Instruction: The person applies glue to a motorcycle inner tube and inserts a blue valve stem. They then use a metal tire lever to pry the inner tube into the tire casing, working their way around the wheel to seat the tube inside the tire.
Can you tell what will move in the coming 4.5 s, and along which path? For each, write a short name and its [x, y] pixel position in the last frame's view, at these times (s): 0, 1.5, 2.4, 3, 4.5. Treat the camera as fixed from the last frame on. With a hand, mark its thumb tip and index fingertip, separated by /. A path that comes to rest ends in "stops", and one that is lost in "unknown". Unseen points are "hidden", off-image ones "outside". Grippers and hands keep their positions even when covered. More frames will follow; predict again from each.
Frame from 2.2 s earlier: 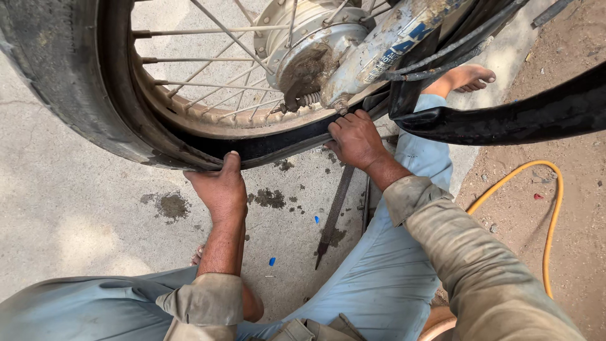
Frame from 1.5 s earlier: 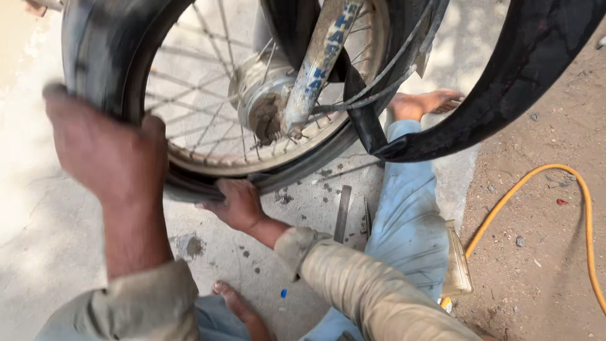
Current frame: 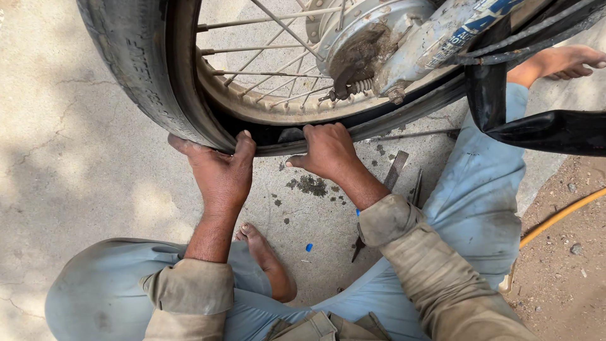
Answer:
spoked motorcycle wheel with black tire: [275, 62] [275, 83] [281, 76] stops
left hand: [245, 135]/[190, 119] [207, 124]/[99, 126] [274, 152]/[231, 148] stops
right hand: [288, 168]/[310, 146] [273, 176]/[291, 159] [309, 174]/[299, 144] [300, 179]/[286, 137] [283, 173]/[289, 151]

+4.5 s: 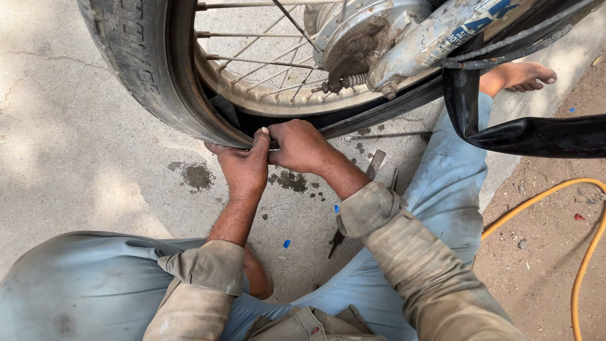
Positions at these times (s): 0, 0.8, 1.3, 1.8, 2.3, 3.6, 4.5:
spoked motorcycle wheel with black tire: [275, 59] [279, 54] [288, 53] [286, 50] [295, 51] [292, 52] [287, 51]
left hand: [262, 133]/[219, 127] [263, 128]/[219, 124] [265, 126]/[214, 124] [265, 124]/[215, 123] [267, 122]/[214, 124] [266, 123]/[211, 125] [259, 119]/[205, 127]
right hand: [269, 159]/[275, 138] [272, 154]/[273, 131] [341, 143]/[355, 120] [282, 156]/[283, 127] [316, 149]/[325, 130] [339, 141]/[349, 119] [339, 135]/[340, 120]

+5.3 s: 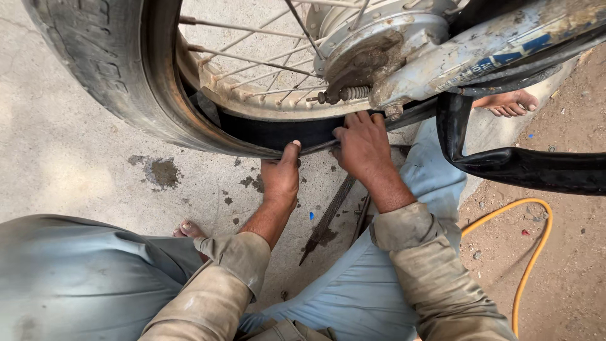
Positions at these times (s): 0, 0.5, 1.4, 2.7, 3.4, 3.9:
spoked motorcycle wheel with black tire: [260, 66] [275, 68] [280, 61] [299, 61] [254, 67] [245, 78]
left hand: [298, 144]/[290, 143] [300, 140]/[293, 137] [301, 136]/[289, 134] [234, 120]/[145, 120] [253, 147]/[234, 135] [254, 150]/[239, 141]
right hand: [333, 155]/[335, 135] [311, 169]/[309, 132] [324, 159]/[326, 126] [256, 167]/[279, 141] [296, 162]/[288, 148] [234, 127]/[241, 143]

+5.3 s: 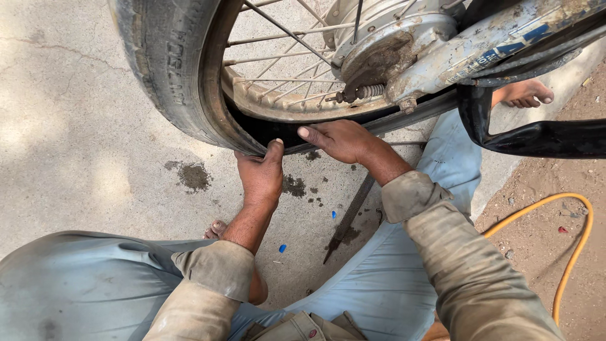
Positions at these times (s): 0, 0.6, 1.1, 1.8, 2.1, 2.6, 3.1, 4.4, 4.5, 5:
spoked motorcycle wheel with black tire: [289, 64] [290, 69] [297, 69] [282, 70] [284, 81] [293, 65] [298, 72] [279, 76] [279, 75] [289, 72]
left hand: [277, 141]/[256, 132] [278, 141]/[256, 135] [281, 140]/[258, 135] [261, 134]/[219, 127] [232, 107]/[140, 101] [291, 140]/[284, 138] [299, 147]/[283, 141] [294, 149]/[277, 142] stops
right hand: [299, 133]/[304, 135] [347, 148]/[353, 130] [321, 164]/[315, 134] [359, 149]/[369, 142] [283, 165]/[300, 153] [303, 167]/[303, 148] [382, 136]/[384, 130] [247, 112]/[227, 129] [253, 131]/[240, 139] [267, 137]/[275, 147]

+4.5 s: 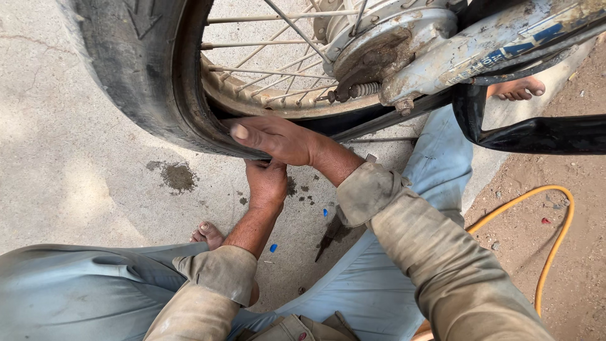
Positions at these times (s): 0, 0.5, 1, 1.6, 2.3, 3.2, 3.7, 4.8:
spoked motorcycle wheel with black tire: [270, 66] [281, 63] [293, 64] [272, 75] [264, 64] [286, 70] [278, 75] [262, 69]
left hand: [286, 145]/[269, 139] [285, 143]/[271, 135] [292, 143]/[272, 140] [272, 146]/[240, 136] [252, 128]/[182, 129] [291, 153]/[276, 146] [290, 151]/[269, 146] [288, 150]/[271, 144]
right hand: [244, 128]/[229, 134] [259, 133]/[266, 143] [356, 149]/[365, 126] [365, 150]/[380, 139] [281, 168]/[301, 154] [277, 139]/[292, 150] [340, 150]/[340, 130] [256, 133]/[260, 161]

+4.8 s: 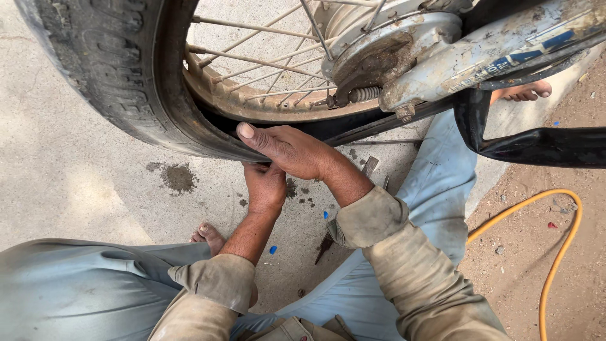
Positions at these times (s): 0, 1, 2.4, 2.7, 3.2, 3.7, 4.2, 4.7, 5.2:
spoked motorcycle wheel with black tire: [256, 68] [308, 10] [421, 82] [374, 27] [293, 30] [262, 58] [278, 73] [290, 71] [289, 71]
black rubber inner tube: [542, 146] [542, 146] hidden [543, 134] stops
left hand: [285, 149]/[268, 143] [289, 129]/[260, 123] [303, 166]/[285, 146] [300, 182]/[282, 172] [335, 146]/[318, 161] [325, 129]/[328, 135] [338, 133]/[329, 131] stops
right hand: [250, 134]/[257, 161] [317, 189]/[324, 160] unknown

